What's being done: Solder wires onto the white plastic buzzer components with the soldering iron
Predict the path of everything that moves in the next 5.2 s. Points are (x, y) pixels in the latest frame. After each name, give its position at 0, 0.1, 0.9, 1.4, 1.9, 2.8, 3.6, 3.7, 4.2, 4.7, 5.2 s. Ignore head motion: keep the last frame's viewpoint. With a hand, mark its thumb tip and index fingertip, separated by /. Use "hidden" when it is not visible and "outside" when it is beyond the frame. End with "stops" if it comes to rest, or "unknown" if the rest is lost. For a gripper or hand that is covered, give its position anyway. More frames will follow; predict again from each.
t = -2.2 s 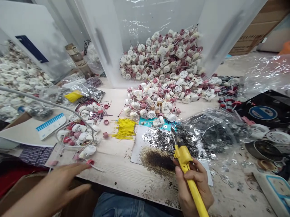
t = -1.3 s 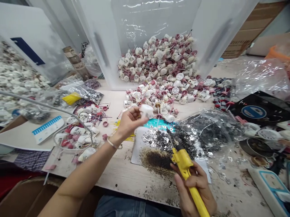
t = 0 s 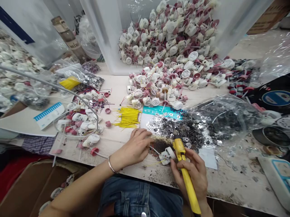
yellow soldering iron: (183, 162) (183, 161) (185, 159) (185, 160) (188, 160) (165, 152) (178, 156) (177, 156) (176, 156) (173, 159) (173, 159)
white buzzer with brown cap: (167, 156) (168, 155) (165, 161) (164, 162) (162, 166) (147, 165) (161, 162) (161, 162) (159, 162) (156, 168) (157, 169)
left hand: (148, 149)/(155, 143) (151, 149)/(152, 149) (160, 178)/(160, 150) (140, 168)/(151, 152) (158, 171)/(163, 163) (141, 165)/(149, 170) (157, 165)/(158, 164) (157, 165)/(158, 166) (156, 164)/(157, 167) (156, 175)/(164, 162) (156, 174)/(166, 164)
right hand: (174, 161)/(177, 165) (174, 161)/(178, 166) (172, 164)/(182, 174) (171, 164)/(182, 174) (177, 167)/(186, 178) (157, 164)/(166, 166) (164, 167)/(179, 169) (163, 167)/(179, 169) (162, 166)/(177, 170) (160, 174)/(175, 180) (160, 176)/(175, 180)

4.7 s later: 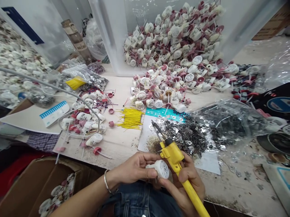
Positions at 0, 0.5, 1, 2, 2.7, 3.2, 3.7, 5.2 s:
yellow soldering iron: (176, 162) (176, 162) (175, 160) (173, 160) (169, 166) (157, 170) (160, 168) hidden
white buzzer with brown cap: (160, 170) (161, 171) (160, 169) (159, 167) (157, 172) (150, 181) (154, 178) hidden
left hand: (159, 176)/(167, 164) (159, 175)/(169, 166) (160, 175)/(167, 164) (157, 171)/(162, 157) (152, 175)/(160, 162) (142, 179)/(151, 173) (147, 180)/(153, 171) (72, 184)/(78, 166)
right hand: (163, 177)/(177, 183) (163, 178)/(178, 183) (162, 176)/(177, 179) (161, 174)/(173, 181) (160, 180)/(169, 191) (153, 187)/(163, 164) (156, 187)/(165, 177) unknown

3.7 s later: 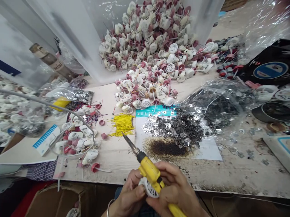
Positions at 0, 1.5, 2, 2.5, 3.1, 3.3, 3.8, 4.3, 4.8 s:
yellow soldering iron: (153, 175) hidden hidden (189, 150) (173, 156) (176, 158) (178, 166) (174, 158) (173, 159)
white buzzer with pink cap: hidden hidden hidden (131, 110) (157, 164) (157, 165) (160, 163) (157, 162) (158, 157)
left hand: (143, 191)/(150, 178) (75, 210)/(79, 190) (129, 100)/(130, 93) (126, 117)/(126, 115) (152, 179)/(152, 149) (155, 177)/(157, 157) (150, 171)/(154, 173) (154, 173)/(156, 159) (144, 166)/(147, 164)

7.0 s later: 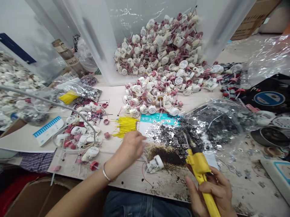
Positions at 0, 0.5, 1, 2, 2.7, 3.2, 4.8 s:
yellow soldering iron: (201, 171) (180, 158) (186, 163) (177, 174) (175, 172) hidden hidden
white buzzer with pink cap: (155, 164) (155, 164) (155, 164) (155, 164) (155, 164) (155, 164) (157, 155)
left hand: (145, 144)/(147, 140) (134, 131)/(137, 134) (155, 140)/(155, 142) (149, 144)/(148, 149) (150, 143)/(148, 148) (148, 144)/(145, 145) (150, 161)/(152, 164)
right hand: (186, 174)/(197, 191) (174, 157)/(174, 158) (180, 167)/(183, 169) (183, 189)/(180, 177) (181, 185)/(174, 172) unknown

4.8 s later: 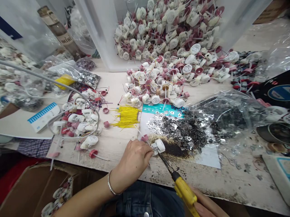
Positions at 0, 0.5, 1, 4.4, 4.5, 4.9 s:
yellow soldering iron: hidden hidden (193, 171) hidden hidden (202, 157)
white buzzer with pink cap: hidden hidden hidden (179, 80) (172, 62) (167, 142)
left hand: (151, 152)/(153, 154) (150, 151)/(152, 156) (150, 152)/(153, 157) (175, 84)/(178, 77) (175, 71)/(172, 62) (170, 149)/(161, 143)

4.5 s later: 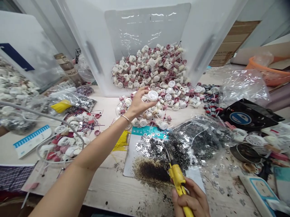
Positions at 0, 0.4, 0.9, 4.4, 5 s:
yellow soldering iron: hidden (181, 180) (162, 183) (172, 198) (160, 178)
white buzzer with pink cap: (152, 96) (150, 166) (146, 174) (147, 170) (145, 180)
left hand: (155, 103)/(153, 96) (152, 173)/(145, 166) (112, 161)/(115, 164) (141, 177)/(142, 180) (146, 192)/(146, 170)

